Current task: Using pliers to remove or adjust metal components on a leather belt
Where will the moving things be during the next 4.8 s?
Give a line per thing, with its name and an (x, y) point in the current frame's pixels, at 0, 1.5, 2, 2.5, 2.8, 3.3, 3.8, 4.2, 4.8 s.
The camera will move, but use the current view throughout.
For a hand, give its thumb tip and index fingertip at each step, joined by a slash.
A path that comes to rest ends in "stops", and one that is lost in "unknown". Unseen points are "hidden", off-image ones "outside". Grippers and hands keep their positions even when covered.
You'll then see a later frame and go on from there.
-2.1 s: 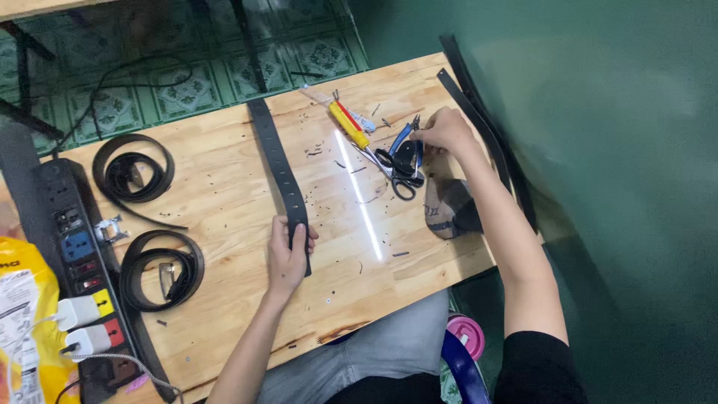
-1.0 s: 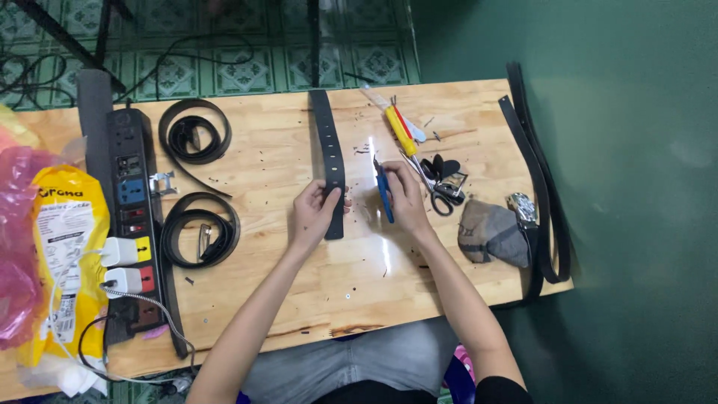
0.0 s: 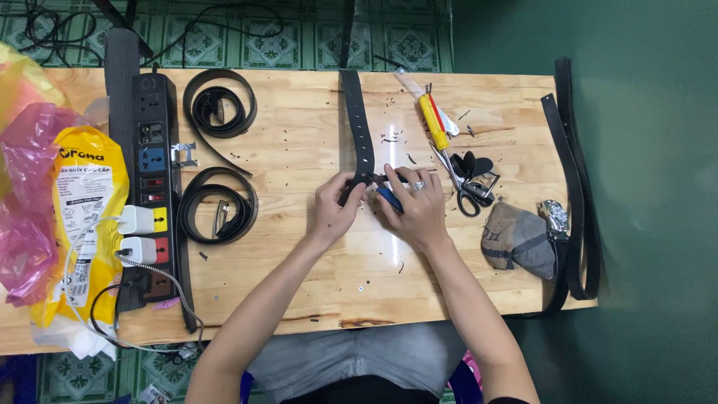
black leather belt strap with holes: (363, 147) (350, 145) (349, 141) (356, 150) (351, 144) (363, 144) stops
left hand: (361, 183)/(364, 182) (363, 183)/(352, 169) (360, 180)/(348, 167) (365, 187)/(353, 172) (362, 181)/(353, 170) (363, 180)/(364, 184) stops

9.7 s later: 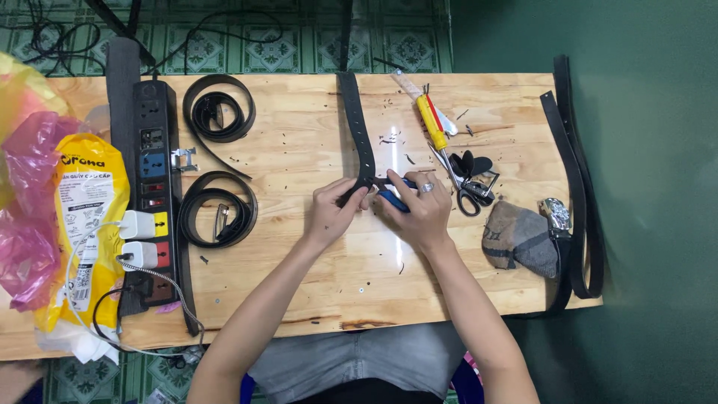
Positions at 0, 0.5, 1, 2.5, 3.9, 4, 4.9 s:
black leather belt strap with holes: (363, 148) (364, 149) (365, 148) (363, 148) (339, 159) (338, 158) (327, 164)
left hand: (366, 187)/(373, 188) (366, 185)/(371, 185) (367, 188)/(372, 194) (366, 189)/(369, 188) (345, 191)/(343, 206) (342, 190)/(344, 206) (336, 198)/(332, 210)

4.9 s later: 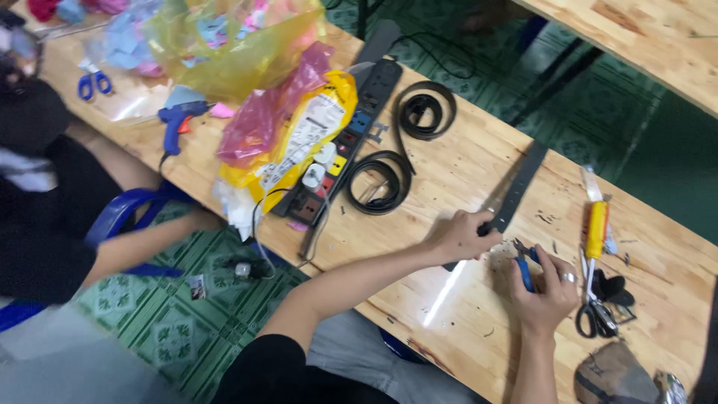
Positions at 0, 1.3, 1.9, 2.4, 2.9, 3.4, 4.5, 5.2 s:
black leather belt strap with holes: (510, 203) (535, 214) stops
blue-handled pliers: (527, 261) (543, 266) stops
left hand: (498, 234)/(484, 241) (508, 234)/(510, 253) stops
right hand: (516, 258)/(539, 248) (529, 261)/(550, 249) (530, 259)/(553, 252) (528, 259)/(551, 249) (530, 258)/(552, 253) (526, 260)/(548, 248) stops

